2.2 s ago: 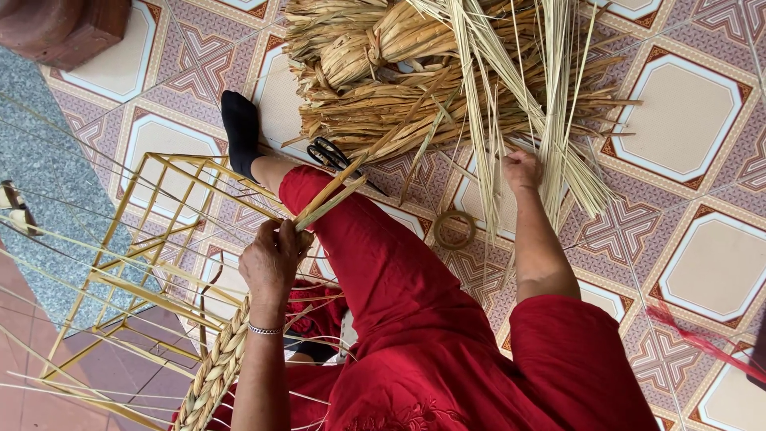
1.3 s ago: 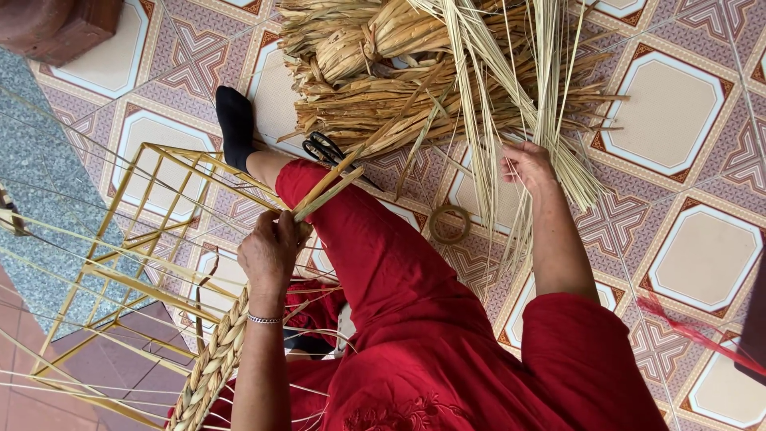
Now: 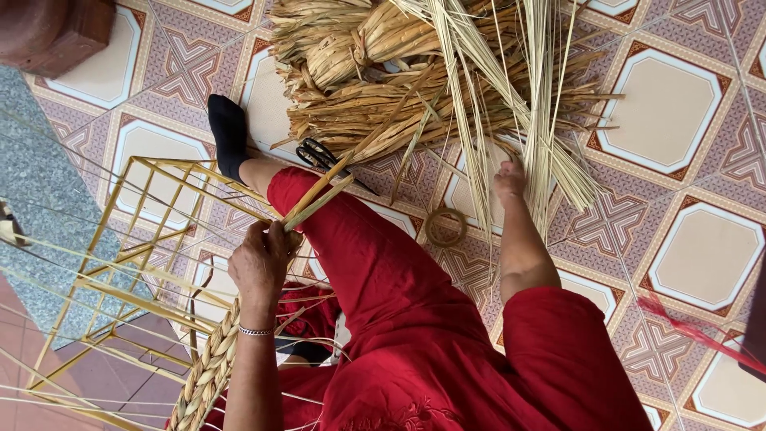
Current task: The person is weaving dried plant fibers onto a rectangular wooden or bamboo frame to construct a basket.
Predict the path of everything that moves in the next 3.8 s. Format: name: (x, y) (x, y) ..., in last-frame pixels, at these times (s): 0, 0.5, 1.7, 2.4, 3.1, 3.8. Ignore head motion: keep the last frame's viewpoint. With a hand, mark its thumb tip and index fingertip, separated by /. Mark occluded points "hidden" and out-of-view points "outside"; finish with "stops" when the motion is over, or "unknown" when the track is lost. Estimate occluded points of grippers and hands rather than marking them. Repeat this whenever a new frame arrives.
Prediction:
thin pale bamboo strip: (500, 180) (528, 238) (361, 240) (326, 225) (342, 235) (322, 240)
thick dried tan fiber strand: (349, 158) (351, 160) (394, 160) (379, 175) (375, 177) (381, 172)
left hand: (278, 222)/(271, 226) (280, 222)/(273, 225) (321, 204)/(333, 194) (331, 227)/(338, 212) (328, 233)/(340, 223) (315, 212)/(312, 207)
right hand: (499, 172)/(500, 165) (516, 226)/(526, 221) (370, 232)/(360, 236) (352, 244)/(345, 232) (370, 245)/(360, 235) (433, 203)/(427, 199)

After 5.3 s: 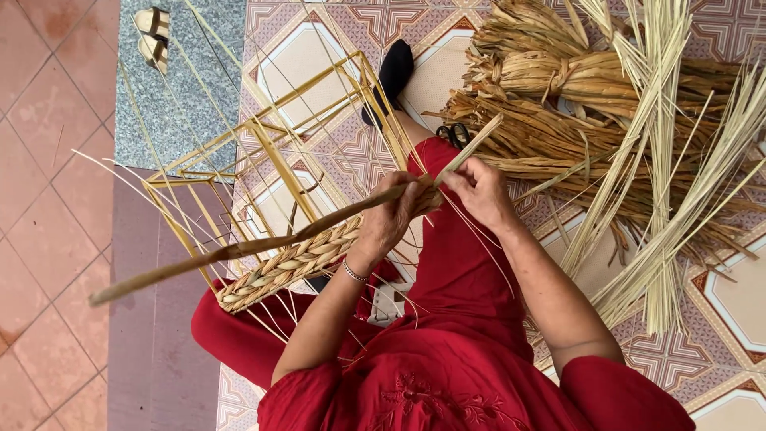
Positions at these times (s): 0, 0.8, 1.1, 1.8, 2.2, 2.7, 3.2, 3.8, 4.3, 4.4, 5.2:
yellow rectangular basket frame with woven edge: (283, 186) (290, 189) (286, 182) (291, 180) (289, 194) (287, 198) (289, 200) (283, 189) stops
flat dried brown fiber strand: hidden hidden hidden (531, 171) (543, 157) (518, 154) (504, 154) (408, 184) (320, 256) (315, 254) (309, 255)
thick dried tan fiber strand: (263, 244) (290, 281) (284, 285) (283, 280) (376, 313) (438, 307) (449, 304) (447, 301) (447, 301) (447, 301) (459, 295)
left hand: (417, 185)/(417, 183) (424, 190)/(387, 150) (407, 182)/(371, 149) (398, 201)/(400, 186) (408, 224)/(422, 205) (426, 202)/(421, 192) (433, 214)/(400, 180) (267, 262)/(280, 269) (164, 357)/(179, 364) (159, 360)/(173, 369) (426, 237)/(417, 175)
right hand: (447, 175)/(452, 176) (432, 160)/(415, 174) (453, 153)/(446, 157) (527, 168)/(525, 165) (533, 156)/(533, 157) (478, 146)/(471, 142) (451, 159)/(443, 161) (439, 165)/(443, 161) (436, 171)/(437, 165) (434, 171)/(437, 164) (434, 191)/(433, 182)

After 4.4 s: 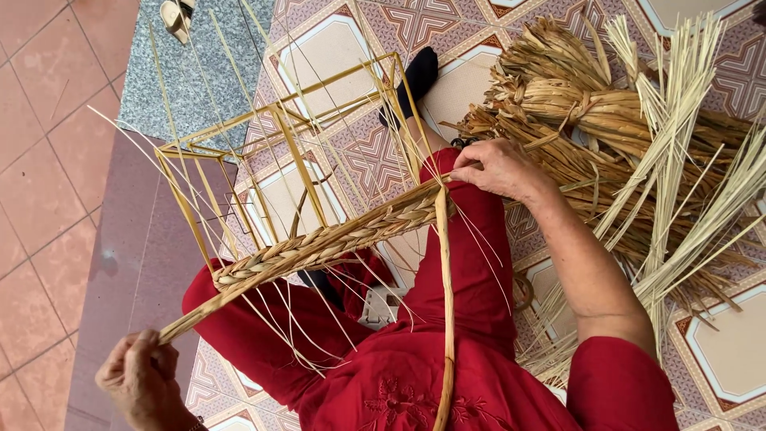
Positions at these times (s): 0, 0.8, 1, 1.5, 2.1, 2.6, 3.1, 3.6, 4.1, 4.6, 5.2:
flat dried brown fiber strand: (323, 247) (318, 247) (320, 241) (311, 247) (310, 251) (316, 266) (309, 253) (308, 248) (251, 201) (345, 88) (305, 285)
thick dried tan fiber strand: (449, 311) (463, 306) (492, 308) (402, 227) (307, 143) (304, 225) (338, 227) (330, 238) (322, 250) (313, 262) (272, 254)
left hand: (146, 337)/(160, 348) (439, 244)/(445, 182) (457, 228)/(446, 166) (416, 182)/(415, 167) (421, 180)/(416, 174) (414, 194)/(415, 191) (416, 213)/(393, 176) (383, 212)/(391, 196) (369, 195)/(377, 190) (407, 164)/(399, 159) (359, 204)/(393, 194)
right hand: (455, 177)/(458, 171) (455, 199)/(455, 190) (452, 190)/(456, 183) (434, 190)/(420, 167) (440, 181)/(434, 174) (429, 171)/(424, 167) (433, 183)/(430, 182) (430, 163)/(435, 142) (421, 196)/(411, 183) (427, 186)/(423, 179) (408, 176)/(410, 174)

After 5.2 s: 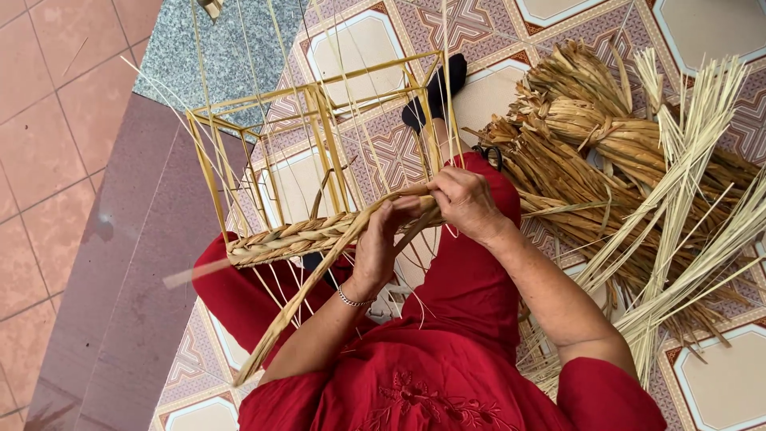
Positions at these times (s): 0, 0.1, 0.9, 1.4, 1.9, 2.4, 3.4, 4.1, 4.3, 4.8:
flat dried brown fiber strand: (317, 275) (299, 228) (315, 243) (313, 242) (313, 247) (324, 262) (311, 242) (300, 166) (321, 175) (294, 206)
thick dried tan fiber strand: (287, 242) (287, 195) (386, 259) (318, 223) (315, 179) (323, 206) (324, 261) (318, 244) (334, 245) (373, 248)
left hand: (384, 204)/(416, 200) (381, 200)/(393, 182) (385, 231)/(385, 223) (376, 225)/(385, 211) (418, 186)/(410, 185) (411, 217)/(411, 216) (363, 250)/(365, 246) (396, 174)/(386, 165) (374, 183)/(393, 192) (364, 210)/(357, 197)
right hand: (432, 186)/(434, 185) (433, 187)/(431, 189) (435, 183)/(438, 185) (430, 201)/(419, 189) (435, 195)/(431, 188) (420, 187)/(414, 181) (416, 189)/(405, 179) (421, 195)/(412, 185) (421, 192)/(413, 189) (407, 199)/(407, 197)

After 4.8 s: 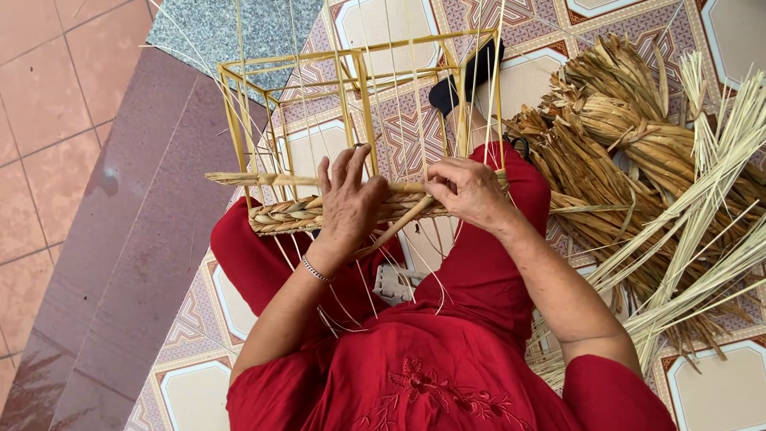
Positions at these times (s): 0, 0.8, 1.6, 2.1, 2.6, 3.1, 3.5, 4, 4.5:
yellow rectangular basket frame with woven edge: (364, 134) (362, 133) (371, 135) (370, 134) (371, 138) (380, 135) stops
flat dried brown fiber strand: (314, 181) (312, 216) (339, 169) (382, 234) (315, 218) (352, 102) (329, 218) (323, 224) (315, 227)
thick dried tan fiber strand: (389, 232) (376, 182) (324, 258) (339, 222) (339, 220) (339, 218) (320, 172) (368, 248) (370, 158)
left hand: (385, 192)/(380, 178) (364, 185)/(374, 181) (410, 204)/(416, 193) (377, 217)/(374, 201) (347, 208)/(345, 200) (407, 163)/(399, 164) (406, 205)/(406, 188) (361, 222)/(370, 199) (381, 187)/(376, 166)
right hand: (430, 186)/(430, 183) (423, 194)/(415, 183) (420, 179)/(419, 178) (419, 175)/(427, 177) (408, 190)/(404, 181) (426, 183)/(423, 177) (410, 183)/(409, 179) (410, 175)/(417, 177) (401, 192)/(396, 177)

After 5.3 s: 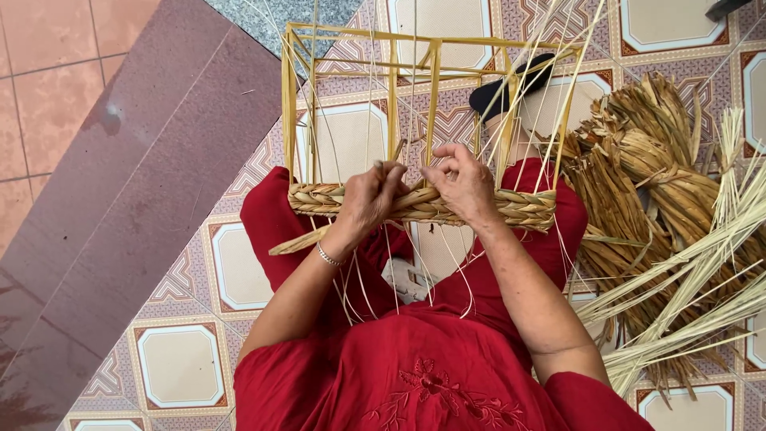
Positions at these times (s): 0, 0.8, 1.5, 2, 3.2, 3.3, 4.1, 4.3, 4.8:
flat dried brown fiber strand: (341, 225) (343, 209) (418, 105) (382, 215) (420, 169) (403, 123) (376, 216) (363, 197) (328, 219)
thick dried tan fiber strand: (389, 174) (366, 177) (360, 182) (356, 185) hidden hidden (382, 126) (318, 175) (375, 217)
left hand: (400, 168)/(404, 167) (363, 215)/(368, 199) (406, 160)/(407, 172) (377, 194)/(370, 177) (422, 177)/(406, 129) (409, 175)/(403, 139) (373, 202)/(362, 191) (379, 201)/(365, 171) (355, 214)/(350, 204)
right hand: (427, 169)/(435, 156) (425, 183)/(417, 173) (435, 183)/(429, 174) (416, 189)/(415, 185) (426, 188)/(422, 181) (428, 184)/(424, 177) (395, 190)/(396, 181) (388, 197)/(396, 186) (402, 174)/(411, 171)

